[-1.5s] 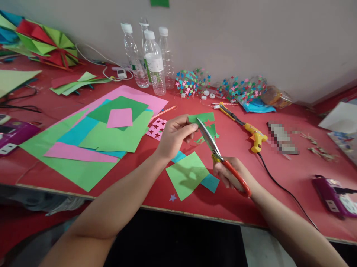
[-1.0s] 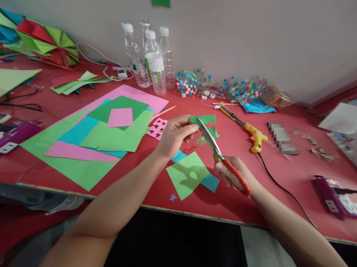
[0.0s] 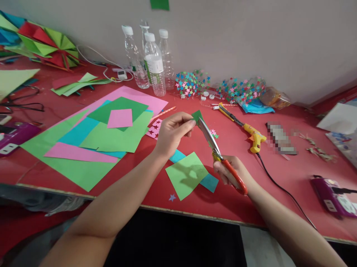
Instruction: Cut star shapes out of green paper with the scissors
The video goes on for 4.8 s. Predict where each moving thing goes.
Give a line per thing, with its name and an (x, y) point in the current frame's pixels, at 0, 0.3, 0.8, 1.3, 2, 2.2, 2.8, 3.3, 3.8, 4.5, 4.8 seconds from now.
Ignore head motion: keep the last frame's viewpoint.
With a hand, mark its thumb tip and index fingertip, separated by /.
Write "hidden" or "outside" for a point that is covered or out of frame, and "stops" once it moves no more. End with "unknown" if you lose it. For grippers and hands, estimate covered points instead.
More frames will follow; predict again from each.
dark green paper with star cutouts: (197, 117) (196, 116) (200, 117) (194, 120) (192, 124) (194, 122) (196, 118) (197, 118) (196, 118) (198, 121) (198, 121)
left hand: (194, 121)/(194, 124) (194, 119)/(193, 123) (194, 121)/(195, 128) (190, 122)/(186, 131) (189, 126)/(183, 131) (191, 125)/(189, 131) (192, 122)/(193, 129) stops

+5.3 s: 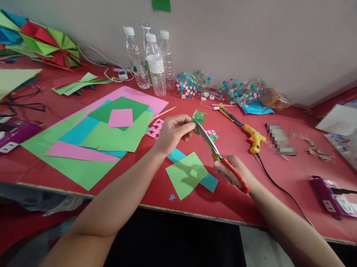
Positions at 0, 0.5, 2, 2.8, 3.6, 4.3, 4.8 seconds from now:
scissors with red and yellow handles: (216, 154) (216, 154) (215, 155) (215, 154) (215, 154) (228, 141) (240, 138)
dark green paper with star cutouts: (198, 119) (197, 125) (197, 126) (196, 130) (196, 132) (190, 151) (189, 150)
left hand: (195, 124)/(193, 130) (195, 126)/(194, 129) (195, 125)/(195, 129) (196, 125)/(195, 129) (197, 126)/(196, 128) (201, 129)/(196, 131) (204, 133)/(203, 131)
right hand: (210, 163)/(219, 173) (213, 161)/(216, 174) (211, 161)/(214, 175) (209, 161)/(215, 174) (209, 161)/(214, 174) (217, 148)/(221, 157) (232, 136)/(228, 144)

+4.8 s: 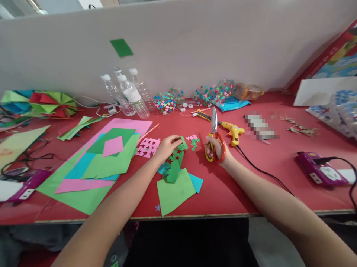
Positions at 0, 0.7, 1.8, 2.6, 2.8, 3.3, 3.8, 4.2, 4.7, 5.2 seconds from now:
scissors with red and yellow handles: (214, 136) (204, 142) (212, 135) (213, 136) (212, 135) (209, 136) (204, 139) (208, 130) (205, 135) (211, 132)
dark green paper with star cutouts: (175, 159) (193, 159) (140, 153) (136, 155) stops
small light green paper sheet: (176, 192) (176, 192) (176, 192) (177, 190) (175, 190) (182, 155) (185, 157) (177, 146) (187, 160) (188, 149)
left hand: (183, 140)/(184, 139) (196, 136)/(196, 138) (143, 134)/(140, 137) (180, 188)/(191, 172) (180, 183)/(184, 173) (183, 142)/(180, 140) (181, 146)/(181, 140) (169, 140)/(168, 135) (184, 146)/(183, 138) (173, 136)/(185, 142)
right hand: (206, 136)/(206, 144) (192, 150)/(199, 151) (204, 141)/(207, 146) (204, 140)/(205, 145) (204, 140)/(206, 146) (200, 140)/(203, 149) (196, 146)/(203, 151) (200, 135)/(203, 139) (197, 142)/(205, 151) (202, 140)/(205, 142)

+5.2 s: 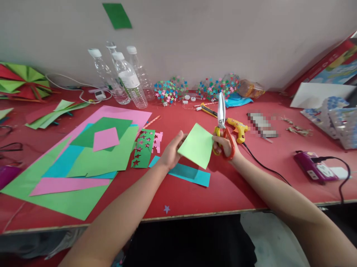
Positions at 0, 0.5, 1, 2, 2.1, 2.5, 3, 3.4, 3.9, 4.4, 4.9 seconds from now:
scissors with red and yellow handles: (222, 128) (224, 130) (218, 135) (214, 146) (214, 147) (213, 149) (212, 155) (212, 157) (209, 157) stops
small light green paper sheet: (197, 145) (195, 142) (189, 138) (165, 132) (162, 132) (158, 133) (158, 135) (160, 137) stops
left hand: (184, 131)/(194, 137) (203, 161)/(208, 155) (198, 145)/(199, 155) (183, 134)/(185, 151) (181, 134)/(183, 151) (179, 134)/(184, 150) (181, 135)/(187, 149) (183, 136)/(190, 151) stops
right hand: (212, 137)/(215, 139) (210, 136)/(213, 141) (203, 143)/(204, 154) (209, 153)/(221, 158) (209, 156)/(220, 159) (208, 160)/(217, 161) (208, 167)/(222, 167) (207, 169)/(220, 169) (206, 166)/(219, 172) stops

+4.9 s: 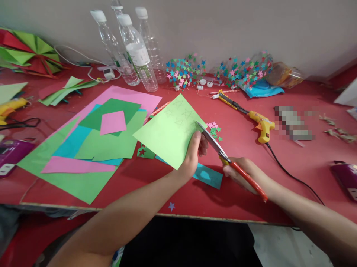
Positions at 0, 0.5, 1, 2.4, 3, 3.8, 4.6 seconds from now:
scissors with red and yellow handles: (225, 158) (225, 158) (226, 157) (233, 147) (231, 154) (232, 154) hidden
small light green paper sheet: (170, 130) (170, 130) (170, 130) (197, 133) (202, 135) (204, 136) (200, 118)
left hand: (198, 131)/(205, 148) (199, 130)/(206, 148) (198, 130)/(206, 147) (200, 127)/(201, 122) (202, 130)/(202, 125) (204, 131)/(204, 127) (185, 117)/(194, 115)
right hand: (220, 169)/(235, 176) (219, 170)/(235, 176) (220, 169)/(236, 174) (233, 153)/(236, 165) (227, 161)/(229, 175) (226, 158)/(235, 174) unknown

